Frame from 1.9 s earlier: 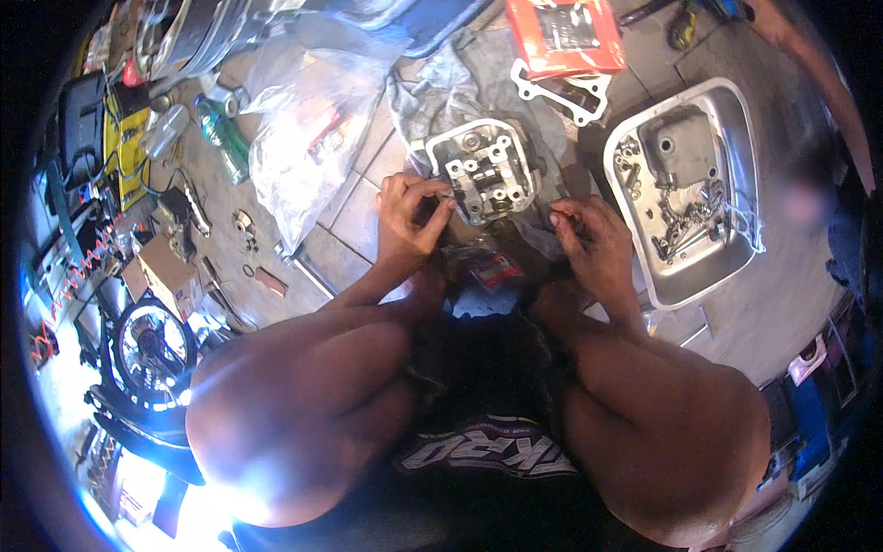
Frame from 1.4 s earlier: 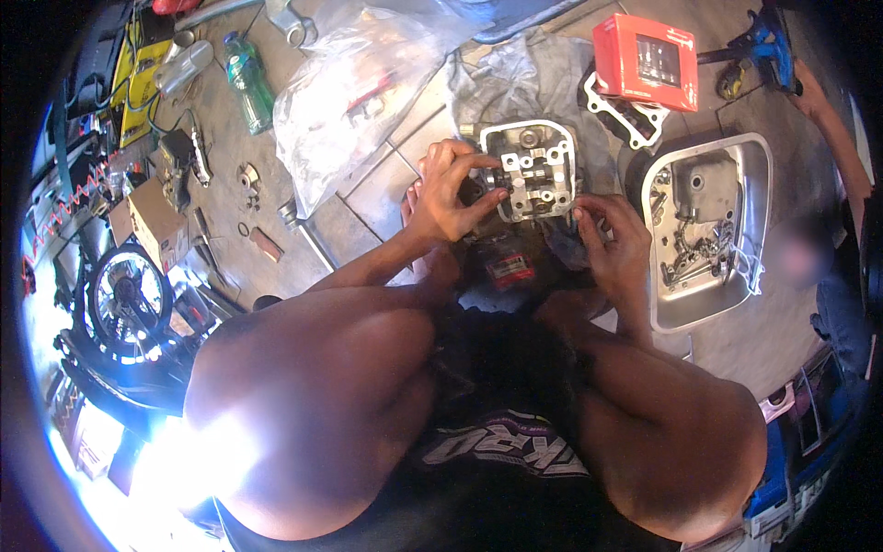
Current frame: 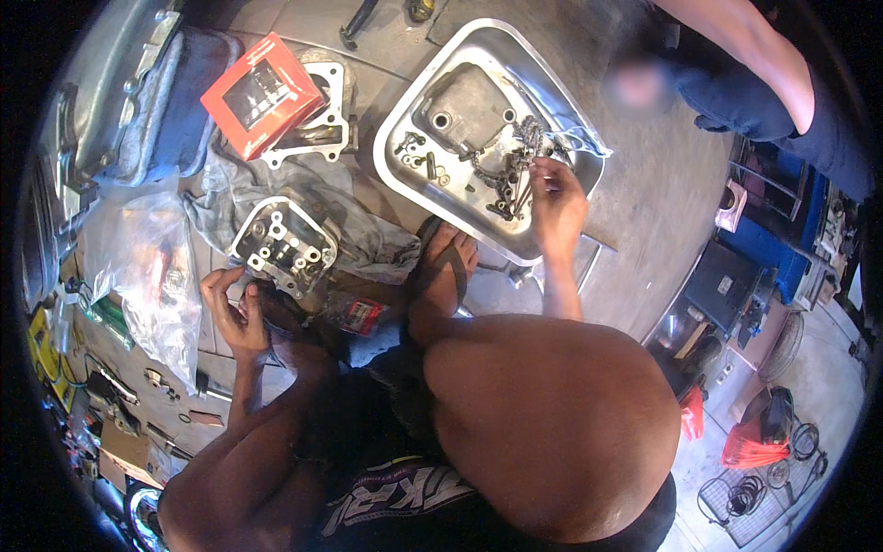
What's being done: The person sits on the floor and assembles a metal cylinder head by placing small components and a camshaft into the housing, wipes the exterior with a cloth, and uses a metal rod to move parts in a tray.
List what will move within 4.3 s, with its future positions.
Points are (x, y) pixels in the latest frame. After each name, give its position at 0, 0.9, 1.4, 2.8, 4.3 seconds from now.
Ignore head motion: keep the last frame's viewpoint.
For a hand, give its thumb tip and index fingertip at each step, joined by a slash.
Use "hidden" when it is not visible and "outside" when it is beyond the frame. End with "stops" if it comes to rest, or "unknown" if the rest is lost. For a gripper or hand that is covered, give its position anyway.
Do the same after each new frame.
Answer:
metal rocker arm: hidden (504, 191) (354, 241) (290, 253) (274, 223)
left hand: (251, 285)/(240, 270) (247, 285)/(235, 274) (246, 247)/(243, 229) (258, 275)/(251, 245) (244, 230)/(247, 214)
right hand: (536, 172)/(537, 164) (498, 194)/(507, 184) (352, 249)/(358, 229) (309, 244)/(308, 273) (292, 235)/(293, 205)

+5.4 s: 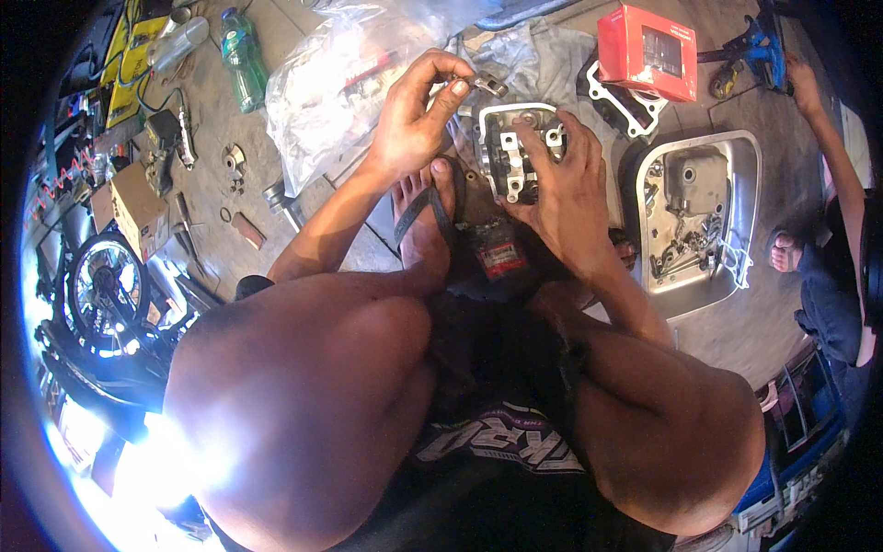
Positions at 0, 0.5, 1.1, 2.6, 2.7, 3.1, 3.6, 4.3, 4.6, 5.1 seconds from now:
metal cylinder head: (521, 152) (532, 154) (580, 198) (531, 164) stops
metal rocker arm: (487, 84) (472, 77) (458, 73) (550, 149) (550, 150) (543, 157) (539, 153) (535, 150) (542, 153) (554, 159)
left hand: (464, 86)/(466, 78) (451, 78)/(454, 70) (438, 76)/(442, 63) (536, 142)/(543, 131) (537, 144)/(545, 134) (527, 153)/(539, 142) (521, 140)/(529, 131) (520, 143)/(527, 131) (515, 142)/(524, 131) (496, 136)/(512, 126)
right hand: (516, 205)/(524, 121) (529, 196)/(541, 123) (614, 204)/(578, 166) (549, 186)/(570, 158) (552, 182)/(574, 160) (543, 180)/(559, 164) (536, 172)/(553, 164) (535, 170)/(552, 173) (571, 173)/(585, 171) (712, 267)/(715, 266)

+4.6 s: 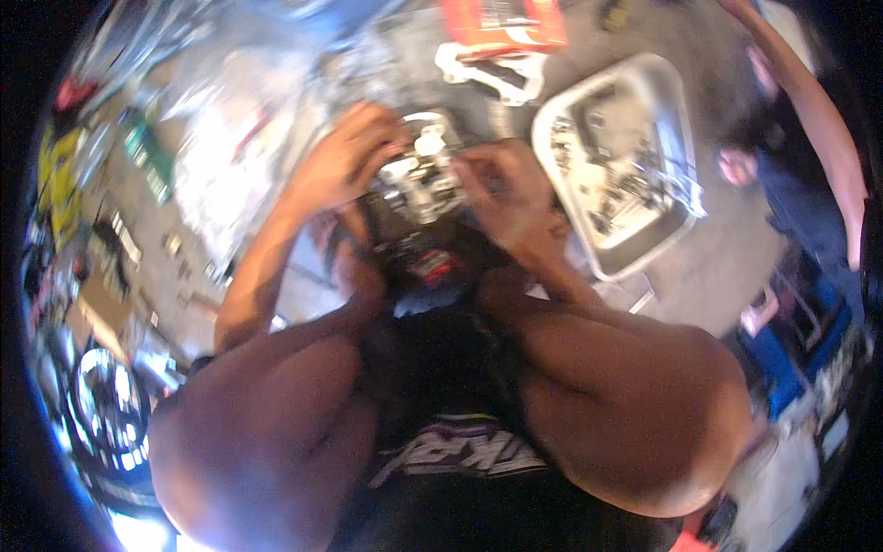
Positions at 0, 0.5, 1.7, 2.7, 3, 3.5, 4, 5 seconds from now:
metal rocker arm: hidden (661, 192) (452, 187) (433, 200) (432, 199) (412, 190) (383, 189) (382, 179)
left hand: (396, 154)/(401, 140) (374, 157)/(385, 141) (430, 211)/(438, 178) (415, 201)/(421, 186) (411, 199)/(418, 181) (401, 199)/(405, 183) (367, 189)/(373, 179) (363, 181)/(369, 170)
right hand: (458, 165)/(470, 159) (656, 200)/(660, 197) (460, 206)/(458, 176) (446, 219)/(457, 208) (445, 216)/(458, 207) (465, 217)/(477, 203) (625, 212)/(628, 208) (598, 206)/(602, 196)

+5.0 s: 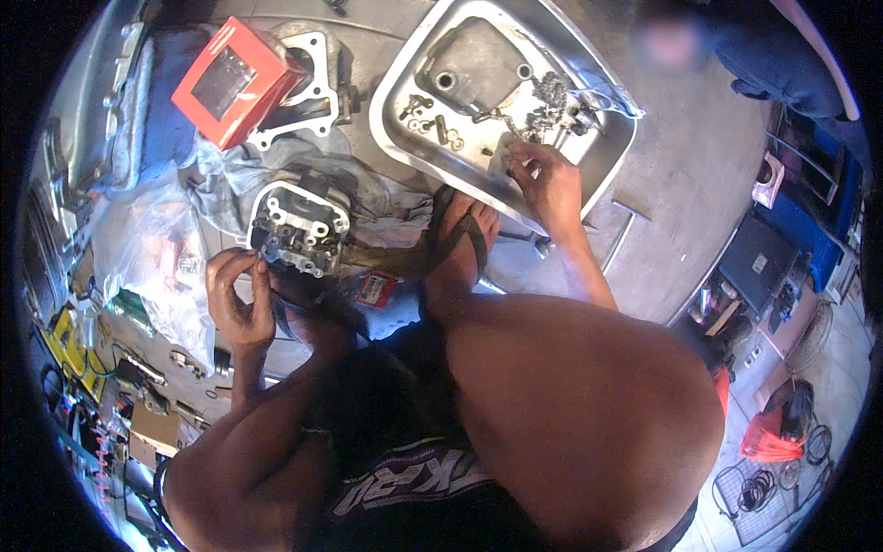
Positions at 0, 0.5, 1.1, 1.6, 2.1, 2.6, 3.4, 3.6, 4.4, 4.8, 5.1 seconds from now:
metal rocker arm: (269, 255) (277, 262) (256, 238) (282, 211) (288, 202) (318, 201) (330, 186) (330, 188) (326, 218) (333, 225) (355, 237)
short steel rocker shaft: hidden hidden (391, 164) (290, 227) (236, 221) (311, 274) (304, 281) (307, 283) (312, 270) stops
left hand: (257, 264)/(252, 257) (266, 266)/(262, 261) (255, 246)/(246, 235) (273, 240)/(284, 215) (236, 237)/(250, 217) (306, 287)/(310, 274) (305, 294)/(302, 282) (310, 293)/(303, 284) (319, 279)/(307, 266) (310, 294)/(301, 265) (309, 287)/(299, 260)
right hand: (518, 163)/(519, 149) (443, 141)/(459, 129) (390, 178)/(388, 157) (298, 230)/(285, 200) (297, 209)/(286, 181) (328, 204)/(318, 183) (343, 190)/(334, 169) (343, 191)/(332, 175) (343, 219)/(327, 205) (344, 224)/(331, 212) (367, 242)/(354, 227)

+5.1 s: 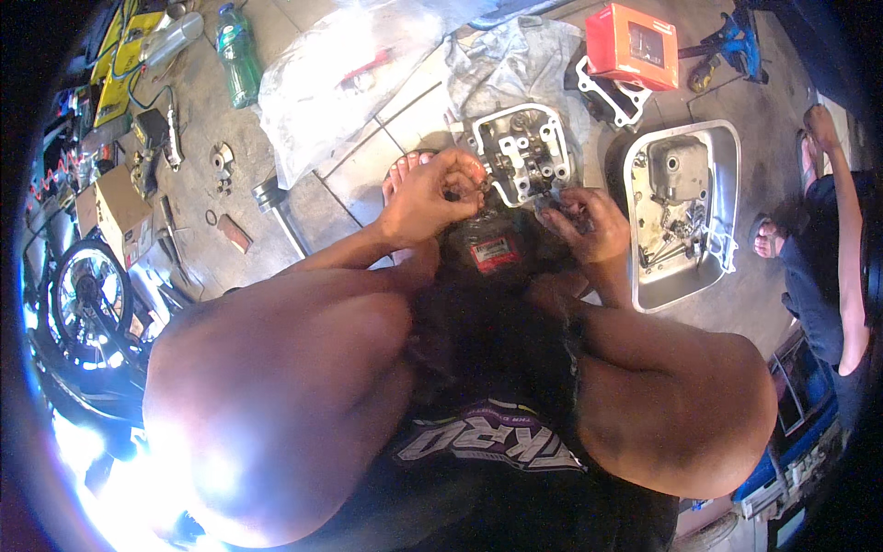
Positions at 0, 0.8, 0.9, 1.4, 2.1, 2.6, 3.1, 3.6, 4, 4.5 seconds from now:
metal rocker arm: (555, 199) (547, 193) stops
short steel rocker shaft: (484, 185) (504, 188) (506, 187) (509, 184) (507, 185) (504, 185) (502, 184) (504, 183) stops
left hand: (474, 200)/(482, 174) (497, 197)/(496, 184) (502, 198)/(500, 184) (505, 193)/(502, 181) (505, 193)/(497, 182) (500, 199)/(484, 187) (492, 198)/(495, 172) (491, 187)/(543, 161) (488, 191)/(543, 163) (493, 192)/(549, 166)

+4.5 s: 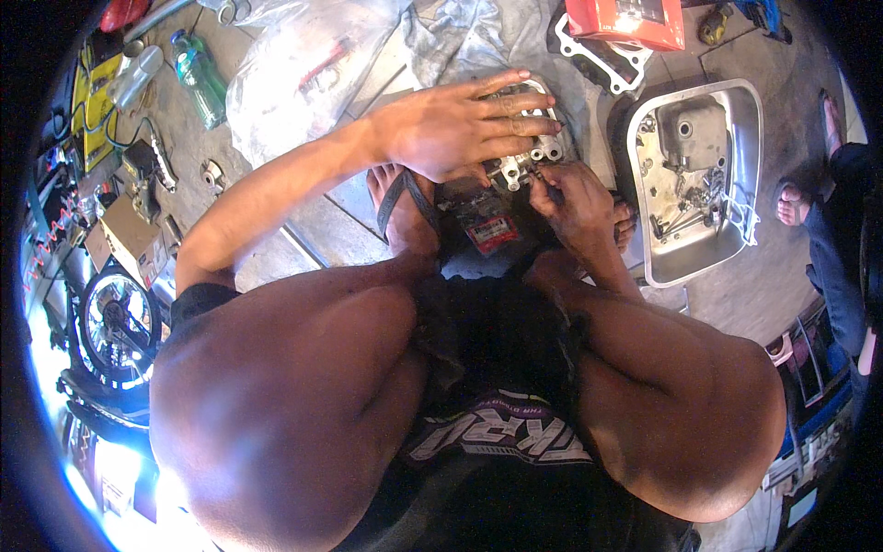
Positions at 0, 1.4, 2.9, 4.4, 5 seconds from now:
metal rocker arm: (534, 171) (532, 166) (527, 168) (513, 166) (500, 168)
short steel rocker shaft: (494, 172) (497, 171) hidden (477, 169) hidden
left hand: (478, 177)/(537, 142) (498, 181)/(490, 179) (471, 172)/(498, 151) (448, 195)/(479, 170) (426, 190)/(464, 165)
right hand: (534, 183)/(544, 168) (534, 183)/(545, 170) (532, 183)/(542, 171) (522, 182)/(534, 169) (518, 186)/(526, 168)

